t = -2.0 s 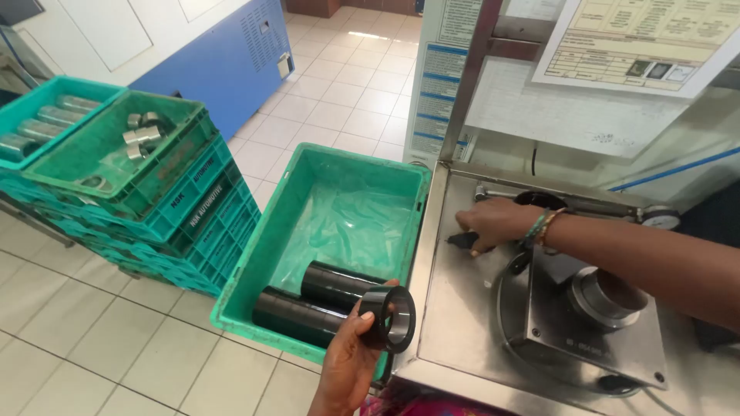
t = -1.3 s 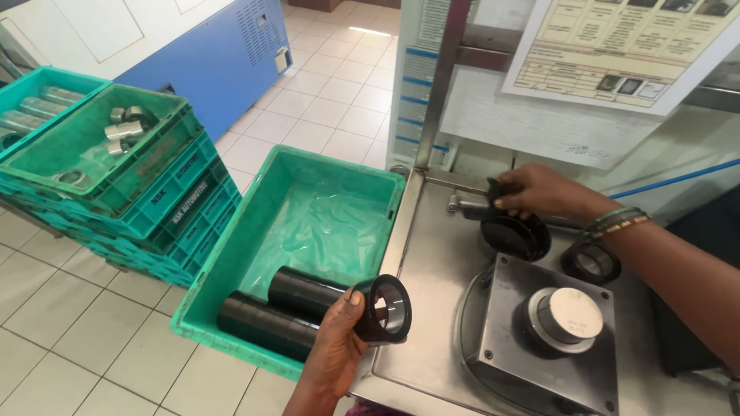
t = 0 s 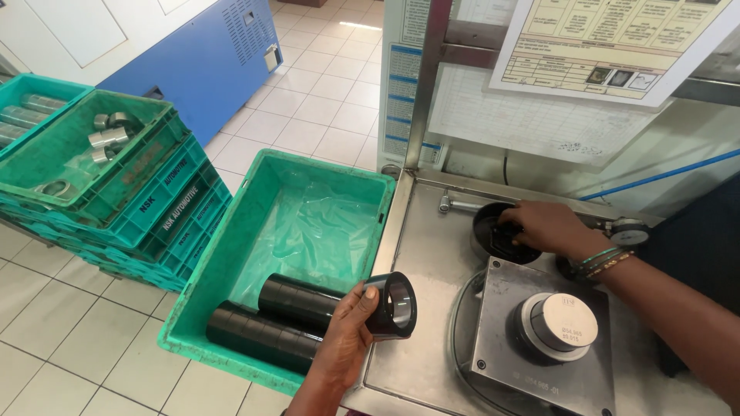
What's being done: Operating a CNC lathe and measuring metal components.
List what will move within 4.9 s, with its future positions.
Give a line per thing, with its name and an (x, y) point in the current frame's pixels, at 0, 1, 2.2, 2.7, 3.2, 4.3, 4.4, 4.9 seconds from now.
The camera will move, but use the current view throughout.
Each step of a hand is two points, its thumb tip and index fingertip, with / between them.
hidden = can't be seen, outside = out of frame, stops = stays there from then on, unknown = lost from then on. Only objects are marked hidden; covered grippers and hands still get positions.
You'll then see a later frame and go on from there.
black metal ring: (390, 306) (502, 221) (496, 194) (414, 218) (243, 253) (237, 345) (237, 345) hidden
small black wiping pad: (508, 231) (522, 207) (510, 198) hidden hidden hidden hidden hidden
left hand: (372, 288)/(387, 284) (507, 194)/(480, 188) (489, 161)/(500, 184) (404, 179)/(421, 203) (269, 267)/(252, 236) (253, 312)/(245, 300) (313, 328)/(303, 318) outside
right hand: (517, 244)/(503, 222) (528, 208)/(524, 206) (505, 205)/(507, 174) (531, 215)/(519, 203) (525, 205)/(521, 191) (707, 372)/(688, 354) outside outside

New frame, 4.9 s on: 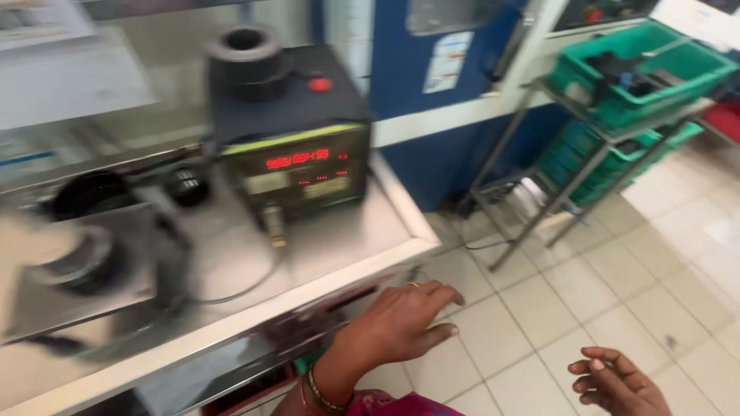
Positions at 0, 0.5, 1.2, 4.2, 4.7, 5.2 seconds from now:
black air blow gun with long nozzle: (610, 69) (610, 69) (610, 69) (481, 26) (454, 25) (444, 26)
blue sliding lathe door with window: (439, 49) (439, 49) (439, 49) outside outside outside
left hand: (453, 324)/(457, 296) (625, 212)/(624, 200) (606, 103)/(583, 93) (476, 38)/(466, 38) (450, 36)/(440, 38) (445, 42)/(433, 46)
right hand: (596, 364)/(585, 354) (666, 331)/(657, 323) (695, 143)/(685, 143) unknown

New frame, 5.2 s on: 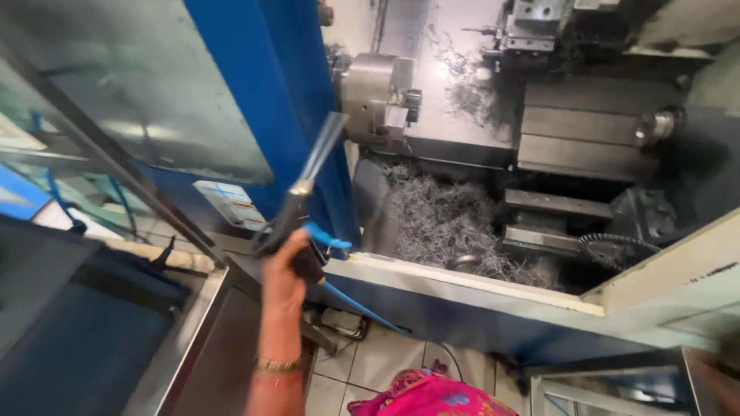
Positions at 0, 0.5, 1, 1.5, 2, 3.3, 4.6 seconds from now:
black air blow gun with long nozzle: (289, 220) (405, 269) (423, 164) (395, 129) (410, 125) (407, 131) (406, 87)
black metal ring: hidden (497, 180) (456, 88) (421, 43) (440, 26) (481, 87) (422, 78)
black metal ring: (413, 105) (413, 105) (413, 105) (413, 15) outside (472, 56) (439, 56)
left hand: (298, 239)/(294, 230) (392, 309)/(391, 276) (448, 190)/(422, 185) (417, 151)/(395, 157) (424, 153)/(407, 156) (422, 148)/(396, 153) (420, 103)/(391, 117)
right hand: (727, 370)/(693, 314) (516, 187)/(496, 160) (477, 72)/(445, 87) (448, 27)/(410, 39) (468, 11)/(432, 17) (508, 74)/(474, 85) (442, 62)/(415, 74)

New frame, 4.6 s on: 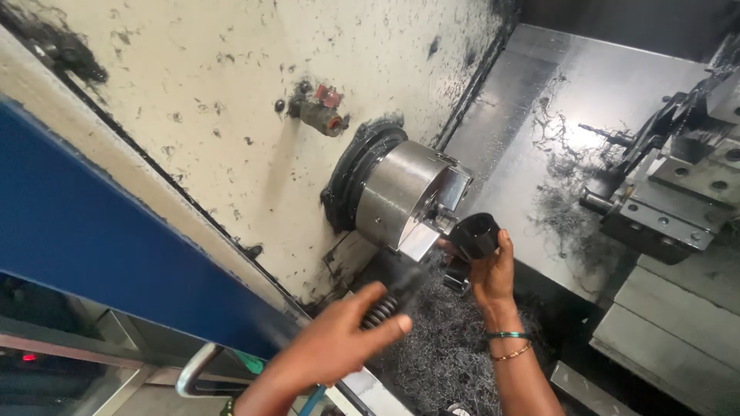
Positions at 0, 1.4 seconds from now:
black air blow gun with long nozzle: (399, 292) (411, 237)
black metal ring: (474, 236) (512, 286)
black metal ring: (457, 277) (480, 317)
left hand: (406, 322)/(387, 295) (424, 253)/(410, 265)
right hand: (507, 232)/(470, 225) (548, 286)/(503, 271)

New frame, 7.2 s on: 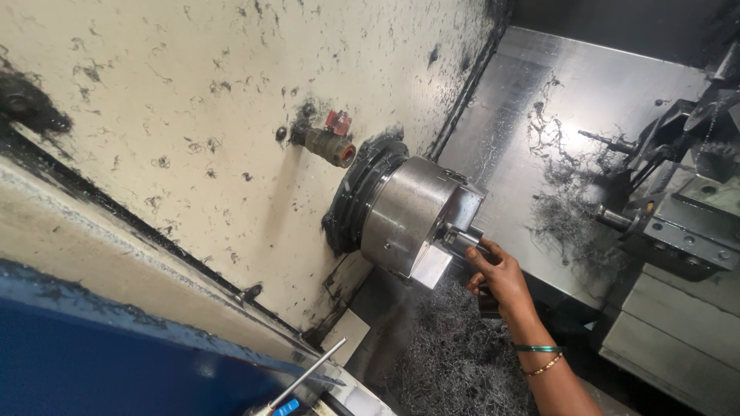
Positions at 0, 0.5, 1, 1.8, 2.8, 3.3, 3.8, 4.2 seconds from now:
black air blow gun with long nozzle: hidden hidden hidden (286, 309) (240, 309) (231, 410) (153, 354) (102, 355)
blue sliding lathe door with window: (104, 364) (104, 364) (104, 364) (237, 312) (43, 203) (134, 224) (201, 273) (201, 273)
black metal ring: (465, 242) (464, 247) (473, 280) (469, 265) (469, 265) hidden hidden hidden
black metal ring: (489, 304) (488, 308) outside outside outside outside outside outside
right hand: (468, 253)/(481, 244) (468, 257)/(480, 249) (474, 297)/(491, 290) outside outside outside outside outside/(140, 378)

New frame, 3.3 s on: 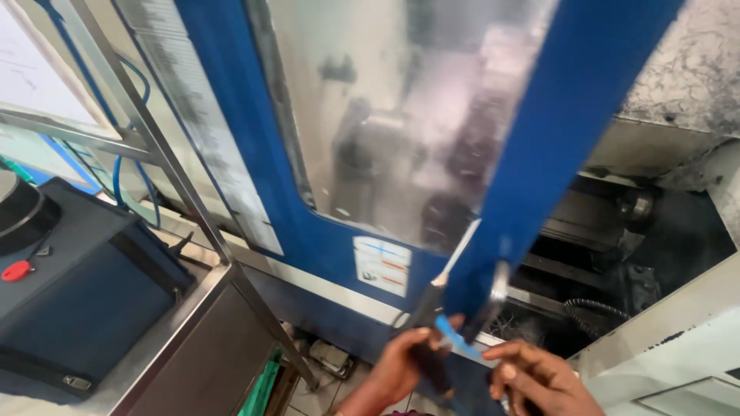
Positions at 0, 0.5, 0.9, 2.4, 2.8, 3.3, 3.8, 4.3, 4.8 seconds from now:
black air blow gun with long nozzle: (425, 314) (339, 308) (332, 290) hidden (460, 369) (462, 369) (458, 368) (466, 352) (460, 385)
blue sliding lathe door with window: (387, 150) (415, 185) stops
black metal ring: outside (406, 390) (300, 363) (338, 293) (321, 304) (321, 304) (317, 306) (320, 303) (324, 306)
left hand: (429, 336)/(442, 338) (355, 352)/(342, 309) (336, 331)/(349, 298) (354, 282)/(360, 274) (342, 278)/(350, 269) (343, 277)/(347, 274) (346, 281)/(350, 277) (337, 274)/(349, 275) (336, 280)/(348, 273)
right hand: (509, 360)/(494, 351) (325, 358)/(317, 355) (355, 351)/(364, 299) unknown

